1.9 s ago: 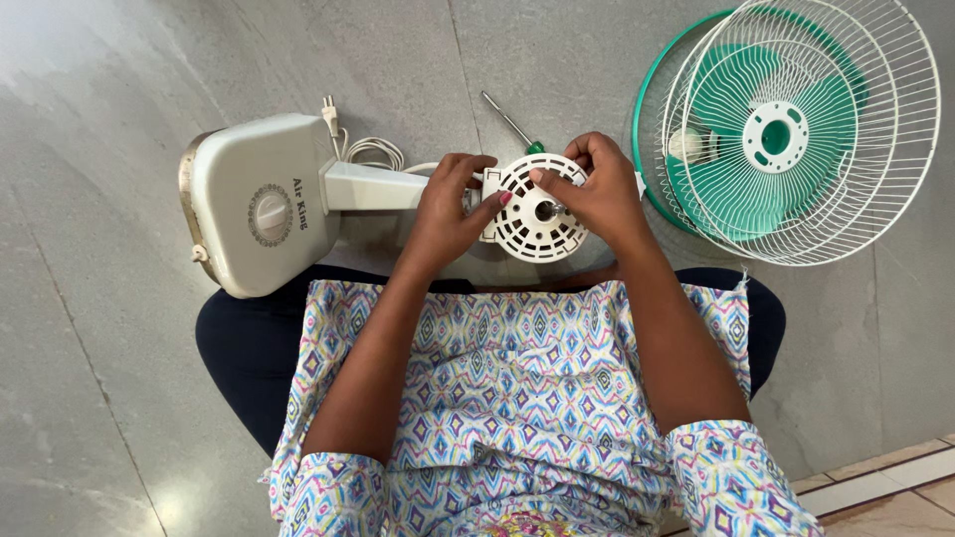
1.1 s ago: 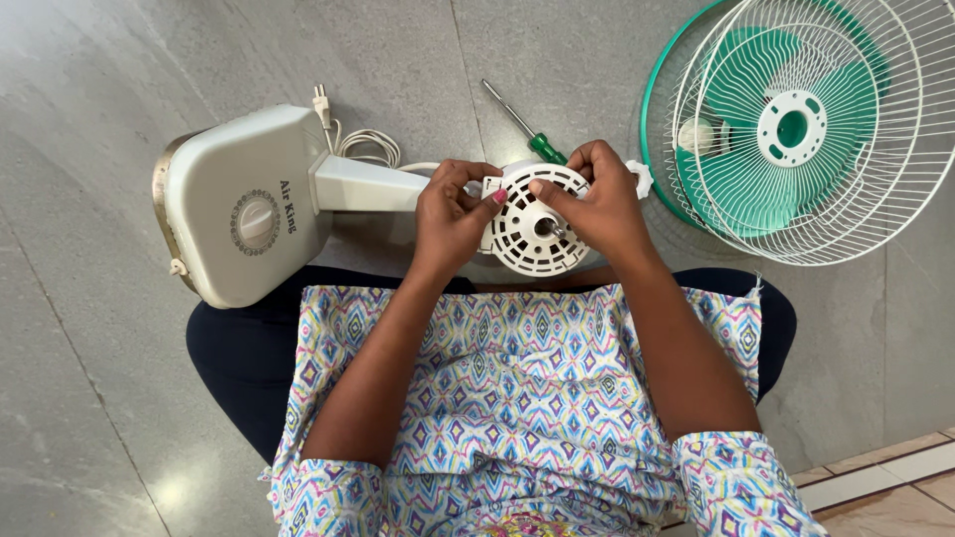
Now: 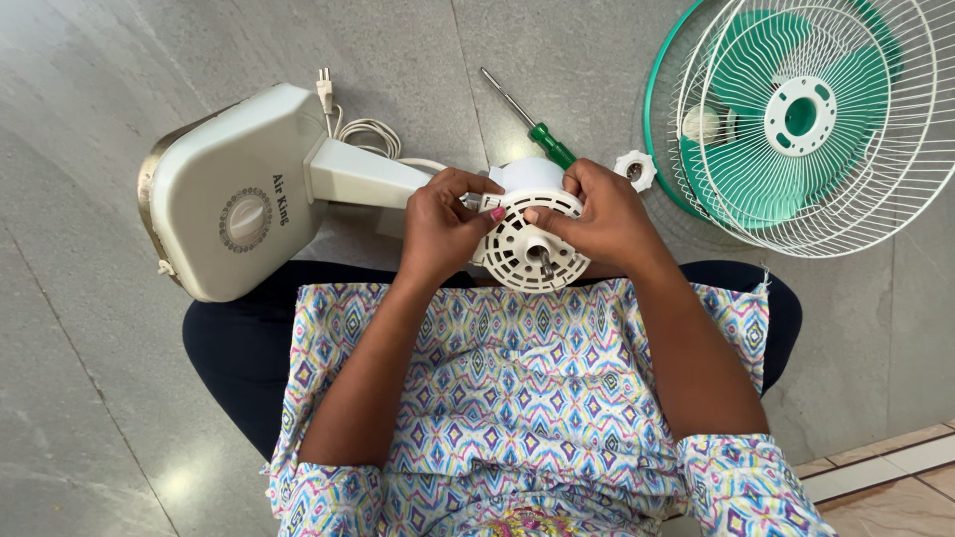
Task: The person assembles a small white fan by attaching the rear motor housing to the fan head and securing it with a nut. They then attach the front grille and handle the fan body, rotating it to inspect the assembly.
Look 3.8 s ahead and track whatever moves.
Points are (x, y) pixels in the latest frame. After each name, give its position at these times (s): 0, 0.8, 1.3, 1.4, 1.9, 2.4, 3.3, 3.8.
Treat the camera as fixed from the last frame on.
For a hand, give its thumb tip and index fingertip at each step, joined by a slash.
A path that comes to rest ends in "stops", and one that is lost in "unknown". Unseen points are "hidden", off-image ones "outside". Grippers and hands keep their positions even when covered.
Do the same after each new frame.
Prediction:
white table fan body: (358, 176) (362, 176) (363, 173) (363, 172) (365, 166) (362, 162) (366, 152) (362, 151)
round white slotted motor cover: (534, 242) (535, 240) (535, 241) (535, 241) (535, 256) (535, 259) (551, 203) (552, 203)
left hand: (501, 212)/(498, 192) (499, 208)/(500, 189) (503, 209)/(493, 173) (504, 209)/(494, 172) (496, 217)/(489, 168) (492, 214)/(480, 180) (498, 239)/(488, 203) (512, 240)/(499, 206)
right hand: (527, 218)/(568, 201) (506, 226)/(523, 181) (501, 235)/(509, 190) (500, 236)/(506, 190) (494, 234)/(513, 196) (496, 231)/(512, 196) (507, 189)/(519, 142) (506, 198)/(517, 151)

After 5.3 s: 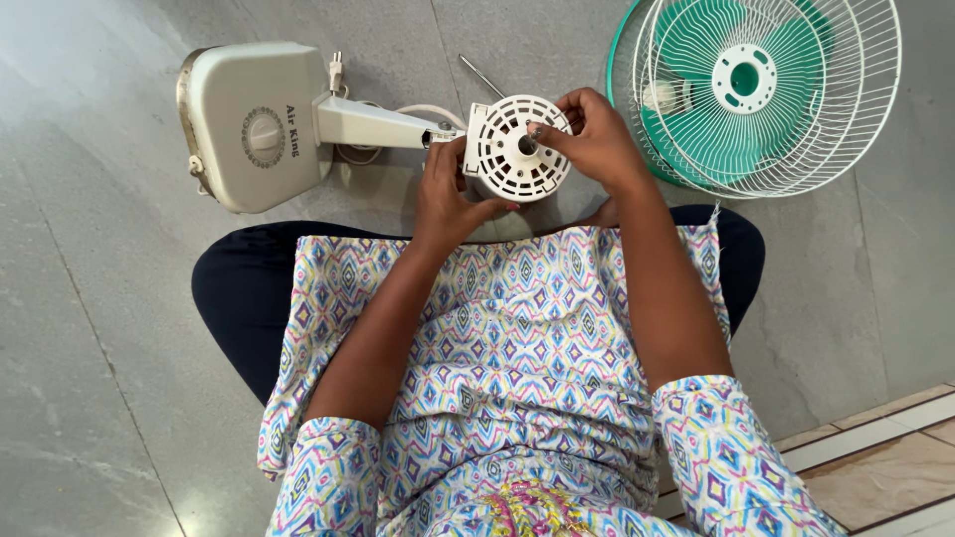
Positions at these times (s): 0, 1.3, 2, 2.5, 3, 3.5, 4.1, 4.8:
left hand: (515, 205)/(472, 141) (466, 196)/(480, 163) (465, 161)/(475, 171) (468, 167)/(473, 170) (469, 172)/(470, 169) (482, 197)/(468, 164) (482, 194)/(464, 157) (482, 207)/(459, 144)
right hand: (532, 131)/(553, 111) (484, 179)/(484, 165) (483, 187)/(484, 162) (484, 188)/(486, 167) (510, 206)/(589, 101) (506, 213)/(565, 113) (500, 205)/(557, 113) (492, 213)/(538, 94)

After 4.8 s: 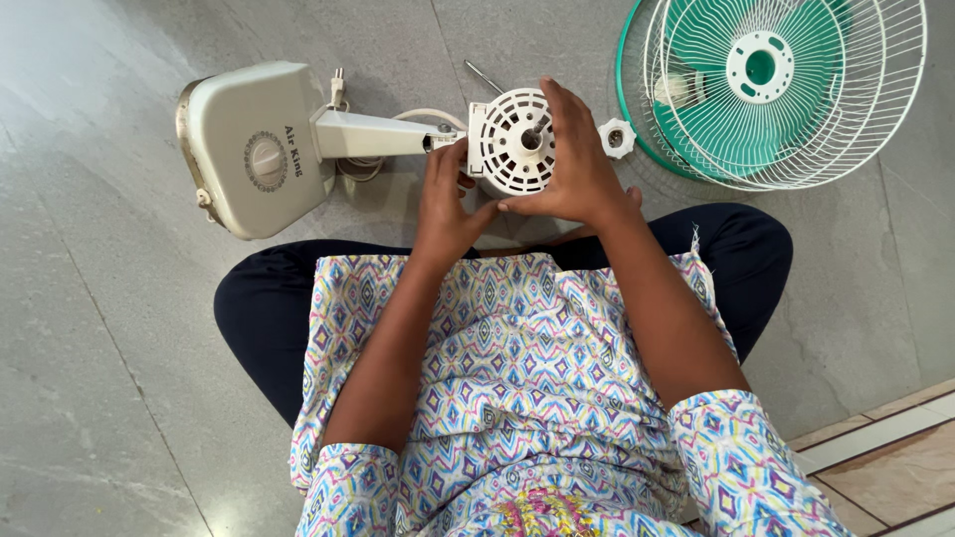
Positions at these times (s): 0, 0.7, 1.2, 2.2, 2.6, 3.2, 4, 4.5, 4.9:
round white slotted motor cover: (521, 142) (518, 147) (520, 152) (508, 158) (510, 163) (510, 163) (542, 168) stops
left hand: (496, 204)/(468, 141) (510, 198)/(447, 109) (513, 199)/(471, 116) (512, 195)/(483, 116) (509, 203)/(485, 123) (508, 193)/(487, 120) (526, 212)/(492, 117) (520, 212)/(495, 117) (522, 215)/(484, 100)
right hand: (506, 209)/(546, 83) (519, 204)/(520, 104) (522, 210)/(519, 109) (524, 203)/(503, 116) (529, 200)/(500, 120) (513, 203)/(496, 119) (486, 151)/(501, 123) (511, 147)/(503, 121) (503, 144)/(500, 107)

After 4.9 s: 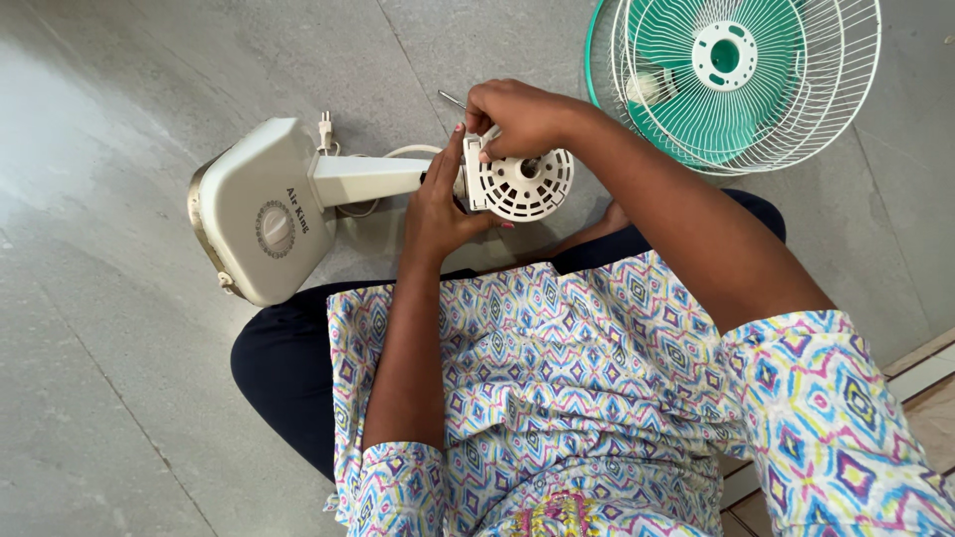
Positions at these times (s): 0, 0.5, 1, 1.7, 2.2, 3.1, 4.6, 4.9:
right hand: (483, 161)/(475, 126) (500, 156)/(480, 123) (518, 131)/(532, 121) (530, 101)/(539, 129) (553, 140)/(561, 122) (564, 146)/(565, 133) (532, 227)/(544, 116) (544, 229)/(549, 107)

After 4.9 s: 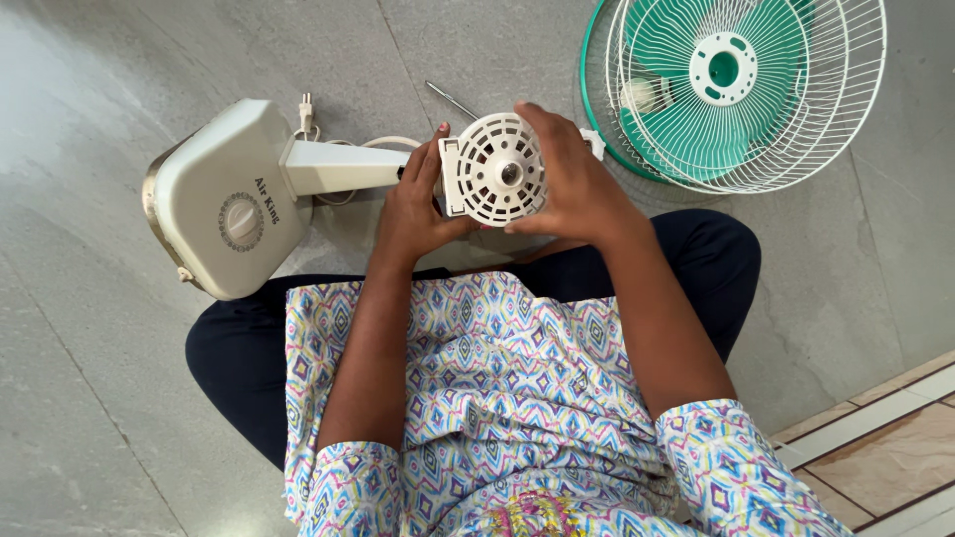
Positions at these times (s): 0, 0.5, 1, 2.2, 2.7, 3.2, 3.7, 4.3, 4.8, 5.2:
round white slotted motor cover: (498, 169) (498, 165) (493, 164) (494, 163) (493, 163) (490, 159) (551, 50) (527, 65) (535, 68) (535, 63)
left hand: (483, 226)/(439, 125) (484, 221)/(447, 131) (482, 219)/(447, 132) (480, 219)/(452, 152) (475, 216)/(452, 151) (477, 219)/(449, 157) (485, 227)/(446, 128) (482, 237)/(428, 130) (408, 196)/(377, 133) (409, 189)/(386, 149)
right hand: (511, 235)/(523, 110) (539, 224)/(538, 115) (503, 238)/(525, 105) (513, 146)/(513, 117) (511, 115)/(510, 122) (525, 121)/(514, 119) (632, 48)/(612, 43) (542, 102)/(542, 88) (552, 116)/(548, 111) (516, 96)/(514, 90)

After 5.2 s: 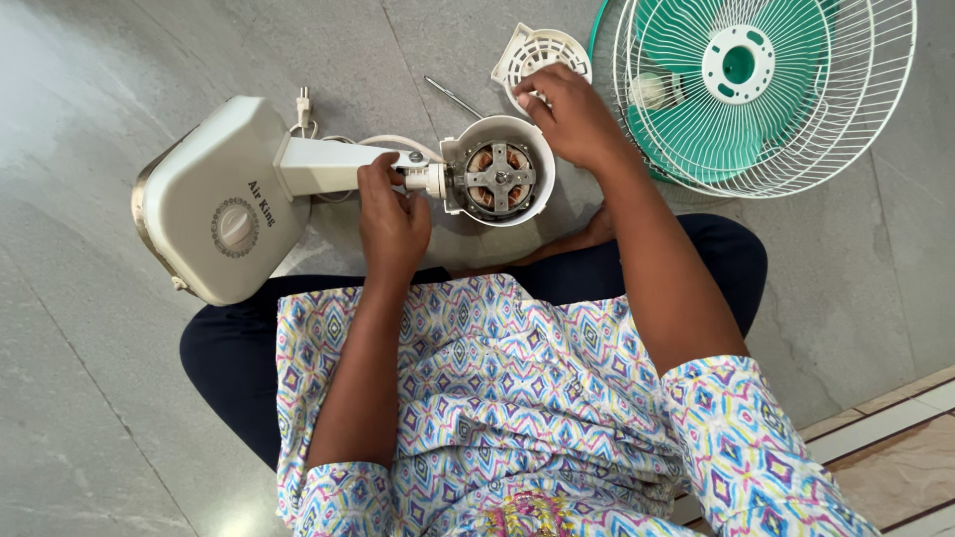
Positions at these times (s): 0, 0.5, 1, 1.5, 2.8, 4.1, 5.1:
white table fan body: (325, 166) (328, 168) (324, 157) (320, 153) (422, 136) (425, 139) (419, 143)
left hand: (417, 196)/(394, 156) (434, 197)/(431, 143) (420, 164)/(430, 133) (419, 154)/(422, 132) (432, 141)/(409, 112) (314, 206)/(286, 181) (511, 210)/(519, 154)
right hand: (524, 102)/(523, 95) (517, 109)/(506, 128) (537, 112)/(523, 137) (533, 117)/(525, 139) (497, 210)/(566, 12) (497, 202)/outside (510, 214)/outside

